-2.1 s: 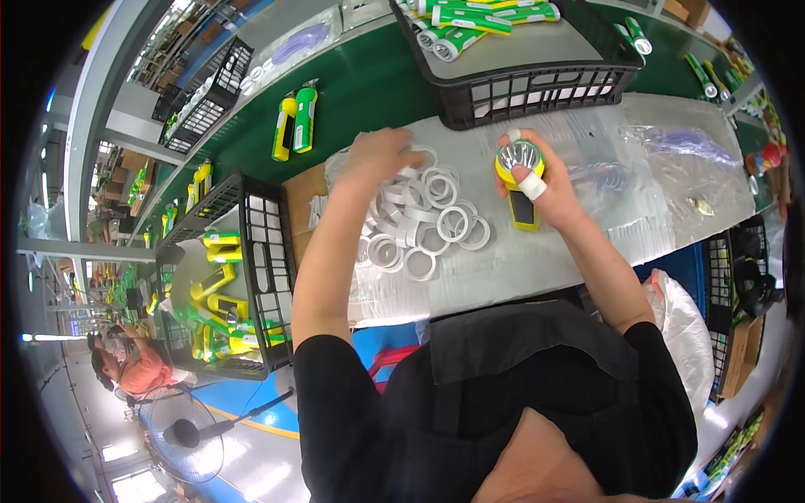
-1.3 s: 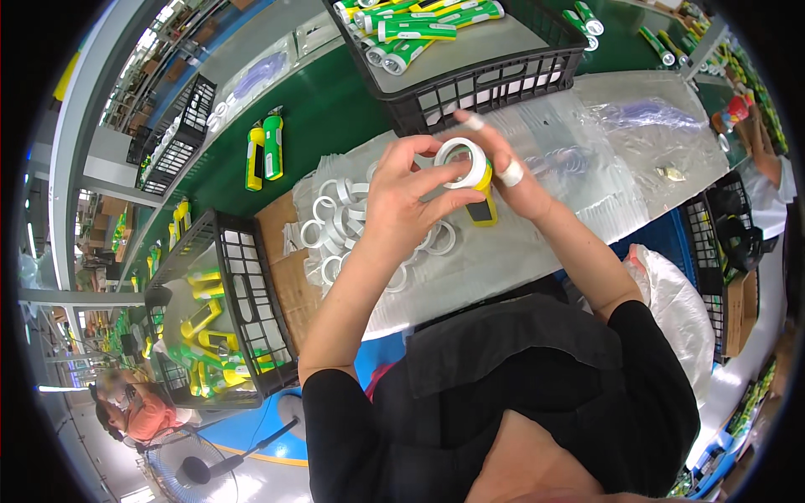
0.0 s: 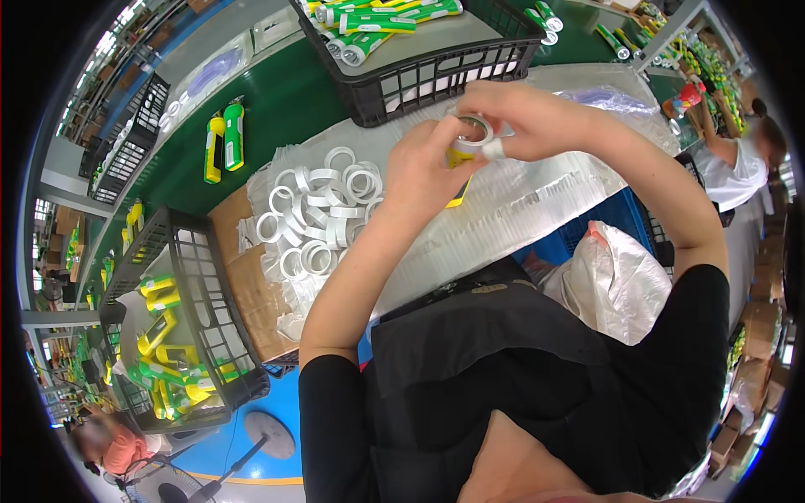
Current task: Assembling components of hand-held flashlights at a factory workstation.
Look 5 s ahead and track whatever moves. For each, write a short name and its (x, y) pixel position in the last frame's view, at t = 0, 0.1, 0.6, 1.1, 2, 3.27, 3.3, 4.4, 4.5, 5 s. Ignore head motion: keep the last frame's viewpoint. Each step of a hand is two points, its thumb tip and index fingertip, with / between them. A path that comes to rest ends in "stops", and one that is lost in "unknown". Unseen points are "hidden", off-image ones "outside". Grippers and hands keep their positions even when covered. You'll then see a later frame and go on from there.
green and yellow flashlight: (462, 166) (461, 165) (463, 159) (520, 112) (545, 28) stops
green and yellow flashlight: (234, 136) (234, 136) (234, 136) (234, 136) (254, 99) (522, 215) (528, 214) (459, 185) (457, 153) (442, 147)
white plastic ring: (472, 132) (470, 129) (478, 130) (516, 86) (557, 40) stops
left hand: (479, 157)/(469, 134) (478, 157)/(471, 136) (484, 160)/(474, 114) (538, 134)/(531, 83) (268, 112)/(243, 111) (497, 147)/(485, 122) (498, 150)/(486, 124) (424, 143)/(419, 125) (377, 125)/(353, 116) (390, 125)/(378, 107)
right hand: (477, 154)/(470, 111) (475, 153)/(474, 114) (475, 144)/(479, 114) (567, 81)/(554, 74) (555, 13)/(547, 12) (516, 179)/(496, 166) (524, 178)/(503, 164) (454, 157)/(430, 141) (449, 134)/(428, 120) (425, 139)/(412, 118)

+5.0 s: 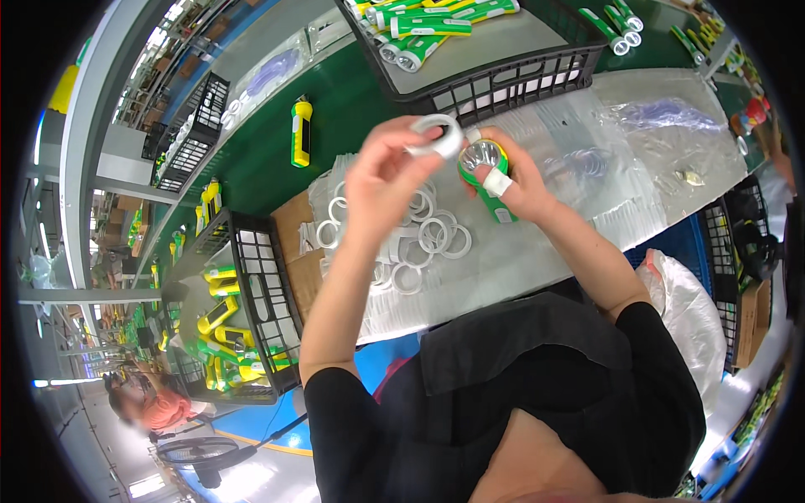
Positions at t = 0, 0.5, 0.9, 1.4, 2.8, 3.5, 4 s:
green and yellow flashlight: (491, 182) (497, 197) (516, 198) stops
white plastic ring: (434, 136) (473, 158) (523, 151) (538, 156) (537, 157) (541, 147) (536, 149)
left hand: (437, 156)/(425, 137) (483, 194)/(477, 161) (532, 192)/(525, 156) (543, 190)/(539, 160) (537, 187)/(532, 158) (548, 186)/(545, 156) (541, 185)/(539, 159)
right hand: (475, 169)/(464, 142) (495, 172)/(481, 122) (549, 175)/(525, 142) (558, 172)/(546, 145) (537, 172)/(549, 145) (543, 162)/(558, 135) (536, 168)/(552, 141)

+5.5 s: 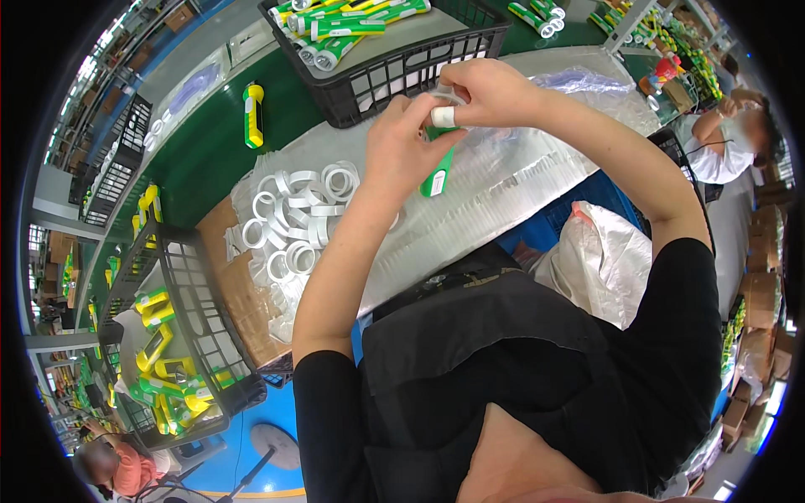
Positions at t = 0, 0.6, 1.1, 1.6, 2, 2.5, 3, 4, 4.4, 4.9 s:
green and yellow flashlight: (440, 153) (456, 156) (528, 1) (528, 16) stops
green and yellow flashlight: (253, 116) (253, 116) (253, 116) (251, 101) (440, 142) (474, 234) (495, 230) (508, 202) (460, 219) (429, 153)
white plastic ring: (445, 104) (521, 39) (557, 15) (538, 26) stops
left hand: (460, 136)/(449, 113) (476, 185)/(472, 146) (261, 114)/(230, 103) (263, 105)/(245, 99) (433, 173)/(412, 132) (431, 161)/(439, 148) (498, 207)/(498, 180) (480, 190)/(491, 154) (441, 193)/(455, 170) (371, 212)/(361, 203)
right hand: (442, 117)/(457, 96) (489, 135)/(481, 104) (554, 15)/(561, 21) (545, 7)/(553, 5) (453, 101)/(426, 95) (459, 235)/(430, 217) (466, 216)/(446, 205) (492, 181)/(470, 167) (444, 188)/(424, 184) (414, 142)/(402, 121)

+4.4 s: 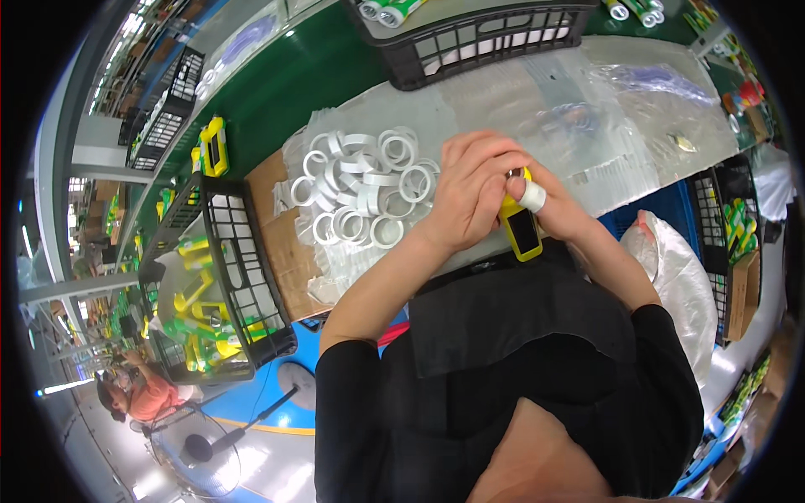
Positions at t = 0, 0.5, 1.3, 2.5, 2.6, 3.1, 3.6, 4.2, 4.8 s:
green and yellow flashlight: (518, 219) (493, 141) (503, 145) (517, 147) (529, 132) (605, 38) (628, 15) (601, 1) (601, 1)
green and yellow flashlight: hidden hidden hidden hidden hidden (199, 137) (222, 137) (453, 73) (568, 194)
green and yellow flashlight: (218, 146) (218, 146) (218, 146) (218, 146) (218, 146) (218, 146) (238, 133) (422, 53) (477, 89)
white plastic ring: hidden (411, 165) (494, 113) (528, 111) (556, 115) (678, 58) (644, 31) (614, 12) (614, 12)
left hand: (502, 183)/(521, 160) (426, 187)/(417, 177) (497, 154)/(494, 117) (530, 146)/(521, 91) (540, 176)/(518, 77) (525, 63)/(508, 11) (256, 139)/(221, 135) (455, 134)/(410, 57) (531, 107)/(531, 78)
right hand: (507, 179)/(486, 168) (480, 122)/(469, 95) (517, 137)/(508, 79) (532, 121)/(541, 83) (554, 132)/(553, 84) (674, 51)/(667, 40) (639, 15)/(648, 11) (497, 100)/(491, 68) (562, 181)/(527, 139)

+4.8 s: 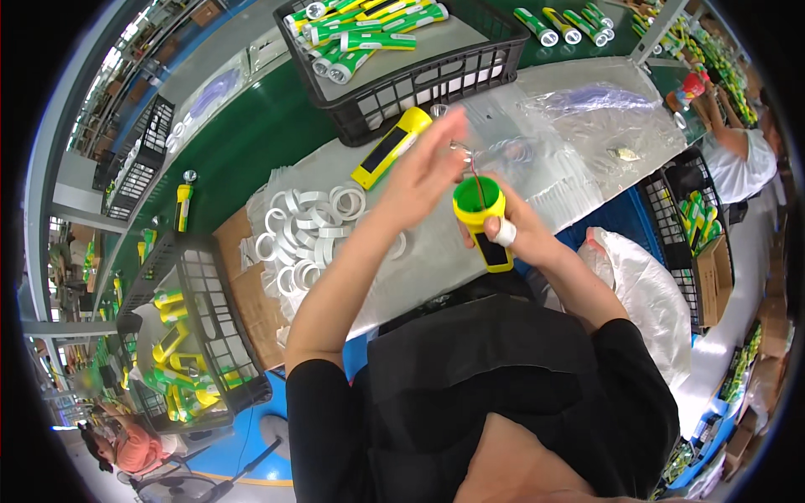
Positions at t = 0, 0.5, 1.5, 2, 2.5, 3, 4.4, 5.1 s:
green and yellow flashlight: (485, 226) (498, 259) (483, 258) (448, 203) (446, 199) (455, 215) (475, 220) (553, 80)
white plastic ring: hidden hidden hidden (384, 244) (426, 162) (438, 179) (493, 179) (620, 83)
left hand: (456, 150)/(457, 122) (503, 237)/(512, 201) (460, 236)/(474, 209) (405, 261)/(402, 213) (424, 195)/(418, 172) (436, 212)/(442, 176) (491, 199)/(488, 162) (449, 117)/(424, 77)
right hand: (487, 215)/(459, 180) (476, 228)/(463, 210) (461, 235)/(442, 217) (449, 175)/(430, 155) (429, 186)/(417, 154) (453, 192)/(446, 141) (478, 183)/(488, 150) (610, 76)/(599, 67)

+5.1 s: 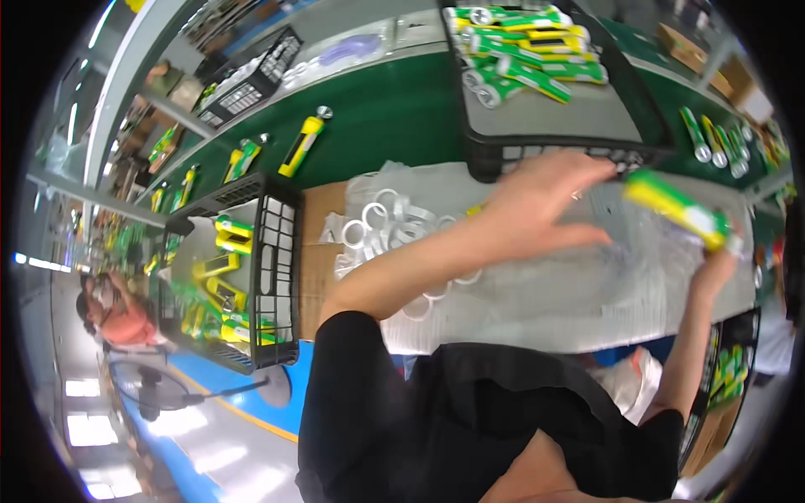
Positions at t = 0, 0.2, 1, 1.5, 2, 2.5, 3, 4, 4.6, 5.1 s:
green and yellow flashlight: (679, 210) (699, 125) (681, 129) hidden hidden hidden hidden hidden hidden hidden
green and yellow flashlight: (301, 145) (301, 145) (445, 161) (541, 353) (561, 354) (593, 345) (535, 351) (541, 293) (555, 308) (569, 312)
white plastic ring: (729, 243) (713, 158) (689, 148) hidden hidden hidden hidden hidden hidden hidden
white plastic ring: hidden hidden hidden hidden hidden hidden hidden (543, 263) (568, 277) (591, 286)
left hand: (589, 223)/(586, 173) (368, 117)/(343, 98) (461, 177)/(434, 139) (563, 311)/(576, 295) (581, 333)/(597, 307) (585, 270)/(597, 242) (535, 329)/(559, 315) (530, 285)/(535, 264) (543, 309)/(569, 277) (581, 315)/(594, 288)
right hand: (724, 225)/(719, 210) (716, 160)/(713, 166) (576, 217)/(575, 191) (534, 373)/(535, 324) (573, 325)/(570, 299) (620, 320)/(604, 289) (537, 328)/(526, 303) (532, 278)/(538, 239) (566, 299)/(585, 263) (601, 310)/(604, 286)

